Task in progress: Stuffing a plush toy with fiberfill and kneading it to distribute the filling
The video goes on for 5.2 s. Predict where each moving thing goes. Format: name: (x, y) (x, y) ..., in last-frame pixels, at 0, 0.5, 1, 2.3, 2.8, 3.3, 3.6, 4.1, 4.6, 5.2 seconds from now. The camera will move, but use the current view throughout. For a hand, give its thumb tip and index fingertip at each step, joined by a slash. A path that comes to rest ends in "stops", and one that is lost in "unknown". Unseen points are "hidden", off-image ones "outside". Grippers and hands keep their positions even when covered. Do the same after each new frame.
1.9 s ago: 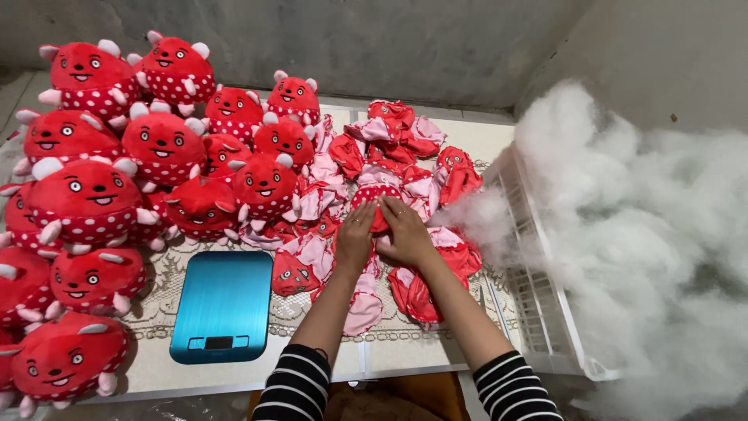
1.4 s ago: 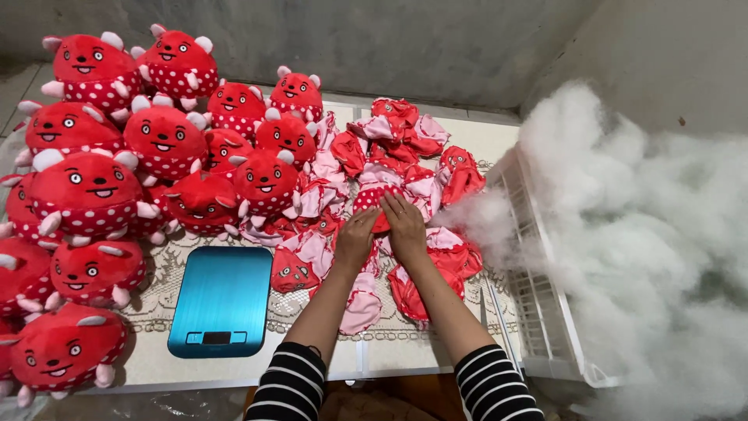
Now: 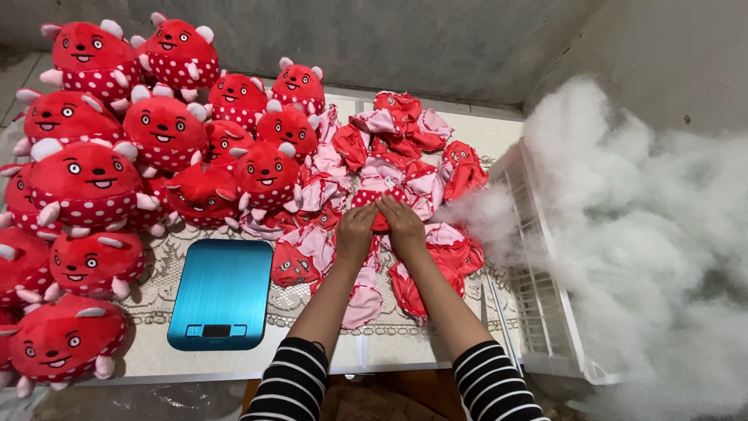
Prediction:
left hand: (369, 218)/(377, 208) (364, 216)/(370, 203) (376, 210)/(376, 210) (379, 211)/(371, 214) (374, 212)/(384, 199) (370, 213)/(381, 201) (372, 211)/(381, 196) (374, 219)/(383, 196) (445, 235)/(442, 209) (464, 219)/(460, 214)
right hand: (387, 211)/(378, 199) (381, 209)/(377, 199) (390, 214)/(384, 209) (385, 207)/(389, 212) (386, 205)/(386, 204) (388, 211)/(381, 203) (387, 206)/(379, 196) (388, 206)/(382, 197) (466, 226)/(463, 188) (475, 210)/(472, 193)

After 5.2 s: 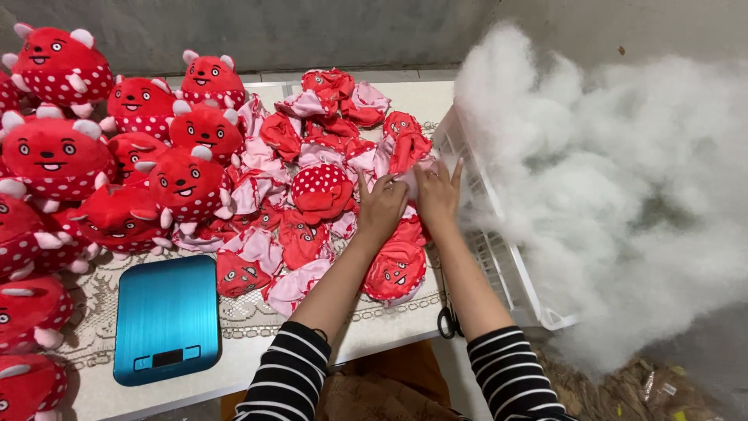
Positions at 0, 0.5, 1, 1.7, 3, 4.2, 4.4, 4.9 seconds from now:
small tuft of white fiberfill: (411, 181) (404, 188) (393, 192) (349, 199) (336, 200) (328, 190) (327, 191) (332, 212)
left hand: (409, 194)/(404, 190) (396, 186)/(397, 183) (378, 185)/(377, 181) (347, 220)/(339, 183) (335, 213)/(325, 172) (322, 195)/(314, 168) (319, 197)/(313, 169) (325, 194)/(311, 170)
right hand: (420, 183)/(414, 166) (406, 205)/(405, 167) (419, 185)/(417, 177) (346, 206)/(342, 177) (342, 196)/(331, 187) (329, 186)/(318, 165) (326, 171)/(313, 154) (337, 211)/(325, 200)

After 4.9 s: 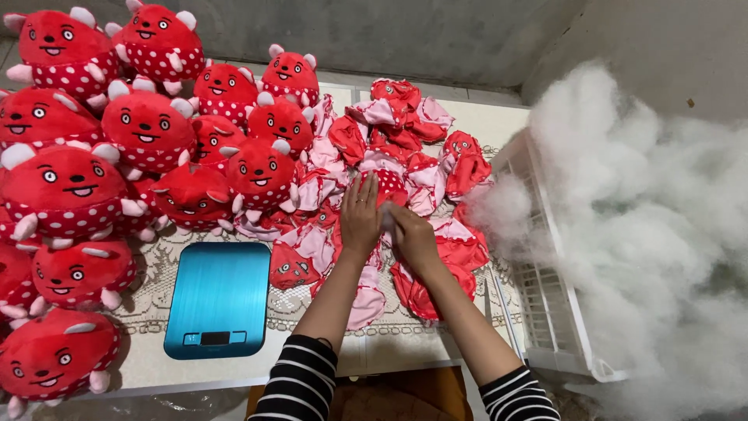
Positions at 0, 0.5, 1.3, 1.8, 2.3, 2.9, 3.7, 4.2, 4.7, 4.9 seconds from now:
left hand: (386, 201)/(377, 176) (379, 203)/(379, 177) (377, 204)/(376, 177) (378, 218)/(383, 174) (374, 208)/(372, 176) (375, 205)/(371, 174) (373, 206)/(381, 180) (373, 211)/(377, 186) (376, 208)/(373, 197) (375, 207)/(372, 199)
right hand: (393, 220)/(385, 207) (383, 177)/(385, 168) (386, 187)/(384, 173) (380, 187)/(375, 163) (383, 181)/(376, 175) (392, 205)/(376, 179) (392, 198)/(386, 188) (388, 201)/(377, 186) (384, 210)/(377, 188) (390, 210)/(383, 185)

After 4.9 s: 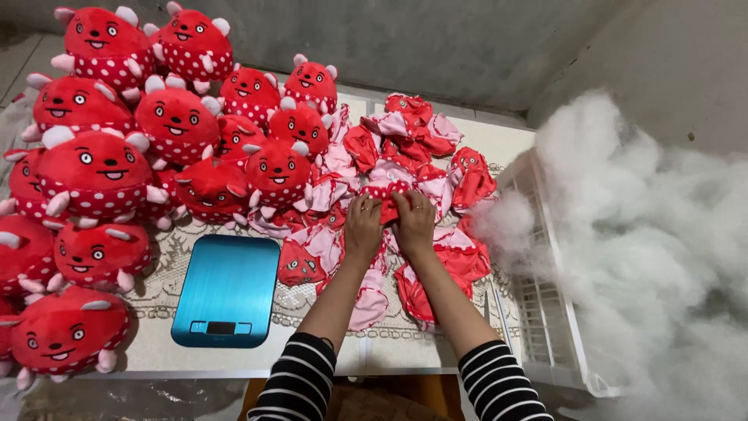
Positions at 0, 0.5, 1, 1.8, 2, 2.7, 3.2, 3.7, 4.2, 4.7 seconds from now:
left hand: (384, 213)/(382, 205) (389, 206)/(390, 204) (395, 217)/(397, 210) (389, 207)/(392, 202) (388, 208)/(395, 204) (384, 211)/(393, 202) (382, 213)/(391, 208) (383, 209)/(390, 204) stops
right hand: (398, 218)/(393, 192) (409, 208)/(404, 208) (406, 206)/(400, 191) (403, 207)/(400, 206) (401, 202)/(396, 194) (400, 204)/(395, 194) (401, 211)/(395, 200) (403, 213)/(393, 203) (389, 211)/(386, 194) (401, 210)/(392, 192)

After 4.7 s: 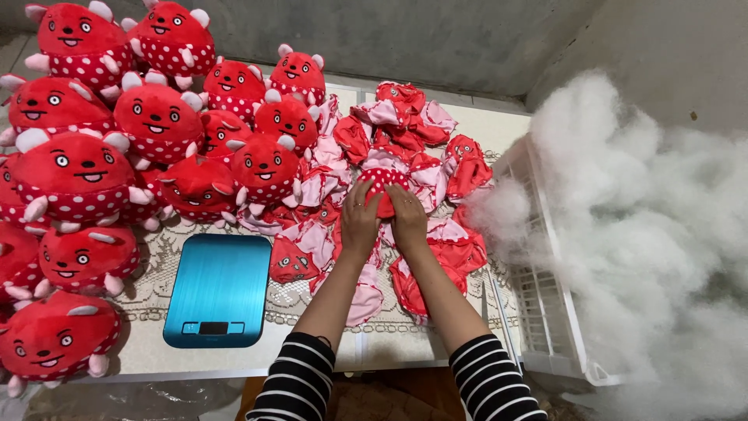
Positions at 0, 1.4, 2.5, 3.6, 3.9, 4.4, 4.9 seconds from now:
left hand: (381, 205)/(380, 196) (387, 199)/(379, 201) (376, 202)/(382, 184) (373, 201)/(382, 178) (364, 200)/(368, 174) stops
right hand: (396, 203)/(386, 186) (389, 200)/(388, 197) (391, 207)/(384, 193) (383, 173)/(371, 160) (389, 203)/(370, 176) (368, 177)/(362, 169) (383, 206)/(371, 175)

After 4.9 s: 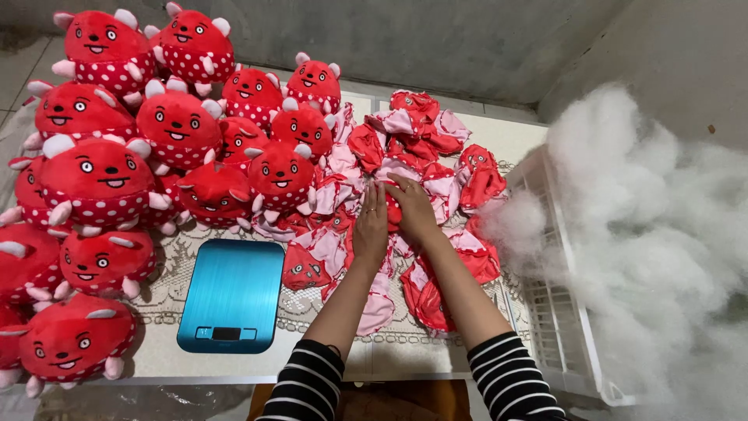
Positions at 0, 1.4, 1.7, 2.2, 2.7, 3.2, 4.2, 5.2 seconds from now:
left hand: (377, 207)/(382, 184) (383, 210)/(391, 187) (392, 217)/(397, 189) (390, 218)/(404, 196) (385, 215)/(393, 197) (388, 211)/(392, 206) (390, 211)/(396, 196) (452, 225)/(455, 187)
right hand: (393, 215)/(382, 185) (402, 211)/(385, 170) (411, 217)/(393, 179) (406, 201)/(402, 174) (401, 223)/(394, 192) (403, 212)/(392, 193) (409, 208)/(401, 189) (468, 220)/(476, 190)

